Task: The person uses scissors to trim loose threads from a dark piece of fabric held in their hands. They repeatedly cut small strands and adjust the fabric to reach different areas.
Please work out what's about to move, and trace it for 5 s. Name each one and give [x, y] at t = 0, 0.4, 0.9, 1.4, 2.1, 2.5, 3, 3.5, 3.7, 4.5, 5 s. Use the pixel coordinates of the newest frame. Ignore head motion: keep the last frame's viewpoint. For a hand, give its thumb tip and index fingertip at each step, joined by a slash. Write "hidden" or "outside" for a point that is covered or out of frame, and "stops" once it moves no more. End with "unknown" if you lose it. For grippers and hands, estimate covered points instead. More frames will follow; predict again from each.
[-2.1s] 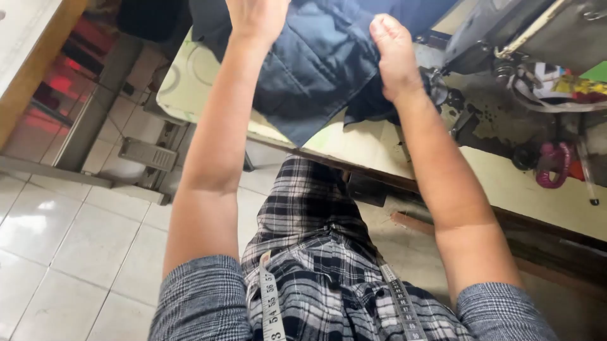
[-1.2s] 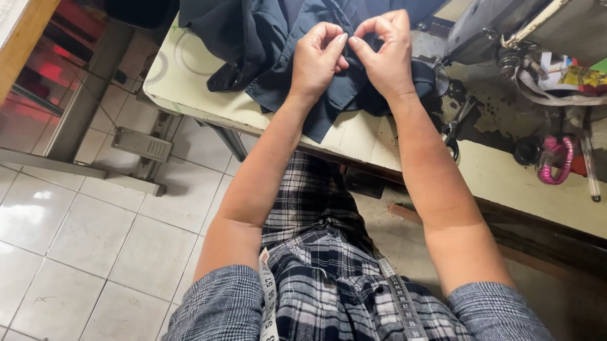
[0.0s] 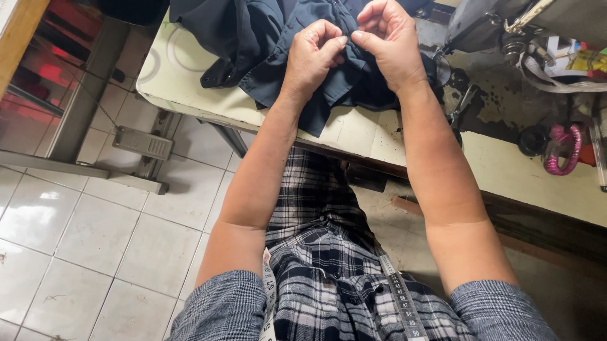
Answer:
dark navy garment: [294, 43] [294, 42] [294, 37] [295, 34] [291, 34] [291, 33] [296, 32] [297, 13] [291, 31] [311, 56] [313, 59]
left hand: [345, 37]/[340, 45] [349, 39]/[343, 47] [348, 32]/[340, 44] [344, 40]/[336, 49] [347, 33]/[341, 38] [346, 30]/[343, 37] [355, 38]/[339, 50] [344, 51]/[307, 50] [334, 79]/[312, 79] [310, 30]/[303, 44] [305, 36]/[306, 47]
right hand: [353, 35]/[361, 19] [352, 33]/[358, 30] [355, 31]/[360, 29] [349, 35]/[354, 31] [353, 30]/[358, 36] [354, 28]/[356, 33] [354, 22]/[361, 20] outside outside [311, 40]/[327, 25] [314, 39]/[325, 34]

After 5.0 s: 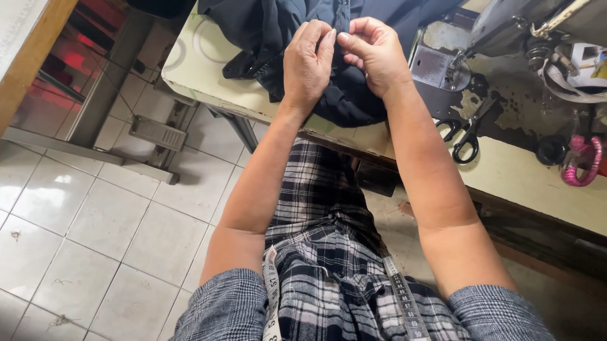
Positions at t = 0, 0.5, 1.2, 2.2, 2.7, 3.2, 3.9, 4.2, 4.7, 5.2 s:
dark navy garment: [337, 55] [339, 57] [340, 55] [348, 47] [347, 47] [313, 48] [313, 51] [314, 54] [318, 44] [312, 32]
black-handled scissors: [469, 126] [469, 126] [469, 126] [469, 126] [469, 126] [469, 126] [475, 123] [478, 121] [482, 119] [328, 65]
left hand: [332, 32]/[331, 42] [334, 26]/[327, 42] [333, 34]/[331, 42] [349, 14]/[341, 30] [340, 23]/[336, 29] [496, 156]/[488, 146] [466, 120]/[470, 122] [466, 110]/[474, 114] [440, 127]/[470, 104] [336, 95]/[323, 77]
right hand: [338, 36]/[350, 32] [340, 34]/[345, 36] [339, 32]/[346, 31] [362, 22]/[358, 22] [355, 25]/[352, 27] [336, 32]/[343, 29] [340, 25]/[339, 26] [343, 26]/[340, 26] [350, 24]/[350, 26] [352, 25]/[351, 29]

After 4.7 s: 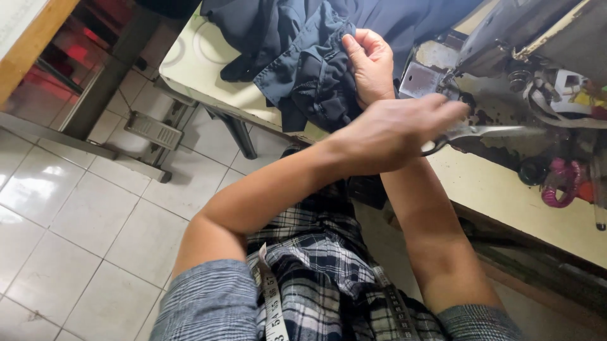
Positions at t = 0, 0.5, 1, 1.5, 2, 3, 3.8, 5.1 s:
dark navy garment: [313, 52] [307, 40] [307, 38] [307, 41] [308, 41] [307, 40] [335, 60] [334, 58]
black-handled scissors: [463, 133] [321, 73] [319, 73] [318, 74] [320, 74] [320, 73] [321, 23] [320, 23]
left hand: [423, 137]/[451, 117] [326, 101]/[315, 83] [325, 101]/[317, 78] [325, 101]/[317, 77] [327, 101]/[319, 77] [306, 99]/[316, 86] [327, 41]/[325, 15] [330, 45]/[323, 20]
right hand: [344, 35]/[344, 37] [346, 36]/[345, 40] [344, 35]/[343, 37] [344, 35]/[343, 37] [344, 37]/[344, 41] [345, 39]/[347, 44] [337, 42]/[341, 46] [340, 45]/[344, 51]

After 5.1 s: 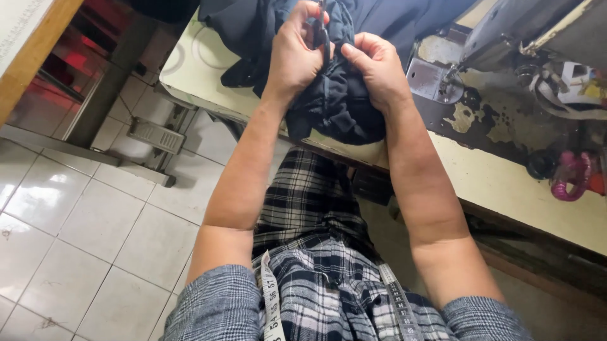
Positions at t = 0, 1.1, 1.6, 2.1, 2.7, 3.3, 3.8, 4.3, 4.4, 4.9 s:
dark navy garment: [337, 62] [336, 57] [337, 62] [341, 65] [313, 49] stops
black-handled scissors: [322, 27] [315, 24] [316, 33] [322, 36] [328, 93] [329, 94] [328, 94] [334, 91] [336, 90] [338, 94]
left hand: [333, 48]/[325, 24] [338, 40]/[325, 26] [343, 46]/[330, 29] [348, 52]/[336, 33] [347, 122]/[323, 108] [346, 120]/[323, 108] [346, 121]/[323, 110] [350, 119]/[332, 104] [351, 117]/[334, 104] [339, 119]/[340, 104]
right hand: [343, 48]/[347, 53] [342, 44]/[355, 48] [351, 49]/[357, 53] [353, 53]/[354, 52] [354, 49]/[355, 48] [356, 48]/[355, 47] [355, 49]/[354, 47] [355, 48]/[356, 48] [356, 47]/[356, 48] [361, 50]/[362, 49]

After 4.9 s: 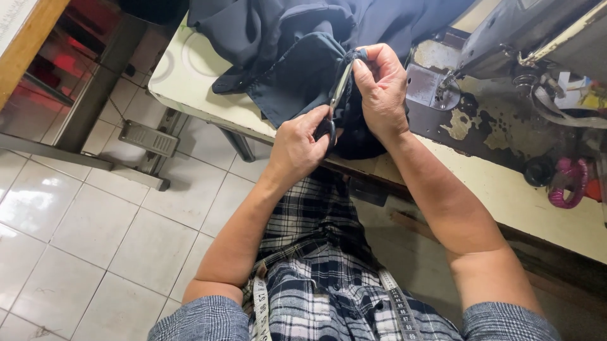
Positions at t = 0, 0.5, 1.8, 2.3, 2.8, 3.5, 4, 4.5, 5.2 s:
dark navy garment: [307, 59] [305, 57] [339, 76] [337, 74] [309, 66] [309, 63] stops
black-handled scissors: [333, 106] [326, 98] [330, 53] [315, 52] [332, 112] [328, 107] [329, 106] [332, 106] [334, 102]
left hand: [334, 131]/[335, 116] [329, 126]/[328, 109] [335, 77]/[336, 58] [332, 72]/[324, 55] [349, 142]/[329, 125] [343, 133]/[327, 121] [343, 135]/[329, 118] [352, 135]/[337, 122] [330, 131]/[333, 109]
right hand: [356, 62]/[356, 60] [352, 63]/[352, 63] [344, 71]/[356, 65] [344, 77]/[355, 78] [353, 61]/[354, 65] [352, 61]/[352, 62] [353, 61]/[354, 60] [352, 61]/[355, 60] [358, 66]/[360, 66]

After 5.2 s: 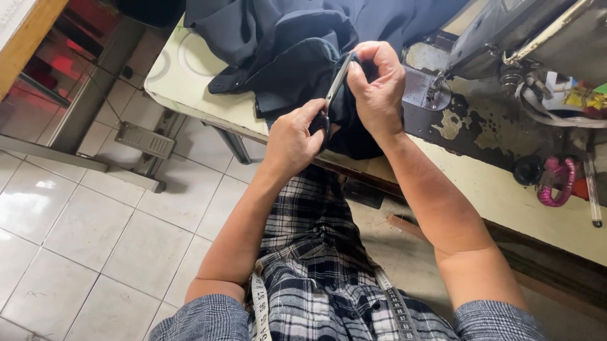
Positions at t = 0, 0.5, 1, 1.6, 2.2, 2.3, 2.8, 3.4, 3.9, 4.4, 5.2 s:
dark navy garment: [305, 59] [330, 67] [335, 86] [331, 83] [330, 81] [333, 78] [347, 63] [309, 60] [306, 58] [309, 53] [310, 53]
black-handled scissors: [328, 101] [300, 64] [318, 55] [312, 55] [311, 44] [315, 38] [326, 52] [345, 104] [329, 94] stops
left hand: [325, 130]/[327, 108] [316, 89]/[309, 55] [331, 80]/[327, 51] [328, 72]/[321, 57] [338, 66]/[326, 46] [345, 61]/[331, 40] [359, 76]/[342, 40] [347, 132]/[335, 93] [332, 121]/[320, 101] [323, 119]/[321, 107] [329, 120]/[323, 102]
right hand: [352, 65]/[353, 66] [339, 68]/[346, 64] [333, 75]/[342, 70] [335, 72]/[339, 73] [343, 61]/[355, 65] [349, 60]/[358, 63] [357, 52]/[361, 51] [355, 53]/[355, 52] [355, 51]/[353, 50] stops

